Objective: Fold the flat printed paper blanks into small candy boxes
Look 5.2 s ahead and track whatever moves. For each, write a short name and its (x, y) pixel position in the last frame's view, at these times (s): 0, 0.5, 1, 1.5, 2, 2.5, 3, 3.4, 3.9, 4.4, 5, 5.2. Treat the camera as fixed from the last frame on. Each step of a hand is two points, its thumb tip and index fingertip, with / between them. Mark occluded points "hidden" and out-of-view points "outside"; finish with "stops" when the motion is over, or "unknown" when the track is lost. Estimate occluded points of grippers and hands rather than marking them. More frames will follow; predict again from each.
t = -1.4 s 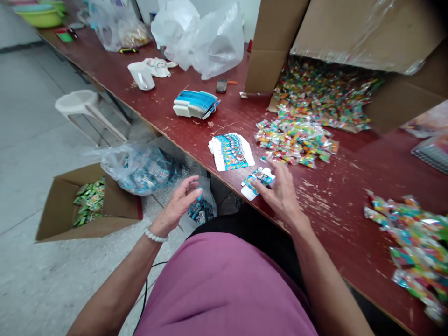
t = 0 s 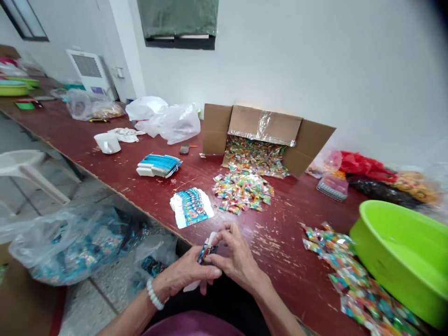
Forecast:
small blue printed candy box: (206, 250) (208, 258) (209, 260) (213, 247) (215, 248) (215, 272) (208, 277) (209, 273) (209, 277) (206, 284) (166, 297) (169, 272)
left hand: (221, 273)/(221, 267) (221, 280)/(218, 272) (216, 280)/(223, 268) (228, 262)/(224, 265) (220, 252)/(207, 227) (216, 249)/(212, 242) (214, 252)/(212, 247) (207, 243)/(223, 258) (208, 247)/(225, 264) (212, 253)/(218, 248) (179, 274)/(177, 272) (174, 260)/(167, 253)
right hand: (210, 257)/(212, 247) (212, 271)/(213, 265) (221, 291)/(204, 271) (219, 252)/(220, 239) (222, 242)/(226, 227) (220, 242)/(220, 247) (218, 250)/(218, 251) (217, 254)/(215, 255) (214, 248)/(214, 254) (214, 256)/(211, 261) (238, 224)/(236, 219) (249, 232)/(241, 228)

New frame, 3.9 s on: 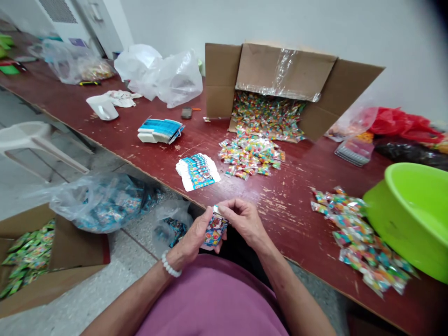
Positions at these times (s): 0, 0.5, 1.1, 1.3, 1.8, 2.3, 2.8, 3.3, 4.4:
small blue printed candy box: (214, 231) (211, 237) (178, 245) (179, 227) (204, 223) (209, 234) (206, 233) (207, 230) (203, 234)
colorful wrapped candy packet: hidden hidden (242, 186) (244, 191) (225, 201) (214, 209) hidden hidden hidden
left hand: (213, 206)/(230, 221) (217, 212)/(223, 208) (188, 228)/(187, 226) (182, 218)/(175, 212) (201, 221)/(197, 214) (213, 236)/(215, 225) (207, 216)/(214, 222) (207, 212)/(218, 214) (205, 208)/(219, 212)
right hand: (218, 207)/(219, 212) (218, 214)/(216, 218) (243, 187)/(241, 183) (254, 194)/(245, 191) (228, 197)/(228, 195) (219, 207)/(219, 207) (216, 217)/(211, 227) (219, 214)/(217, 205) (208, 219)/(212, 223)

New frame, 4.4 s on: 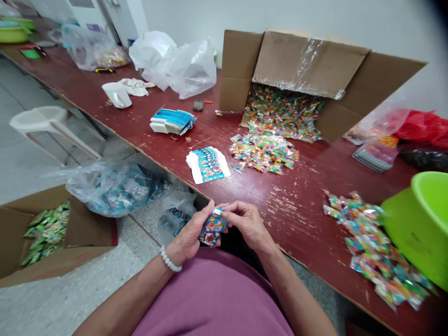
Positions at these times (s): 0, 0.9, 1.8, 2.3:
flat blue printed box blank: hidden hidden (200, 163) (224, 204)
left hand: (216, 201)/(229, 207) (183, 189)/(185, 182) (214, 178)/(206, 166) (230, 202)/(225, 198)
right hand: (219, 212)/(222, 216) (223, 208)/(223, 201) (223, 208)/(222, 204) (236, 188)/(234, 187)

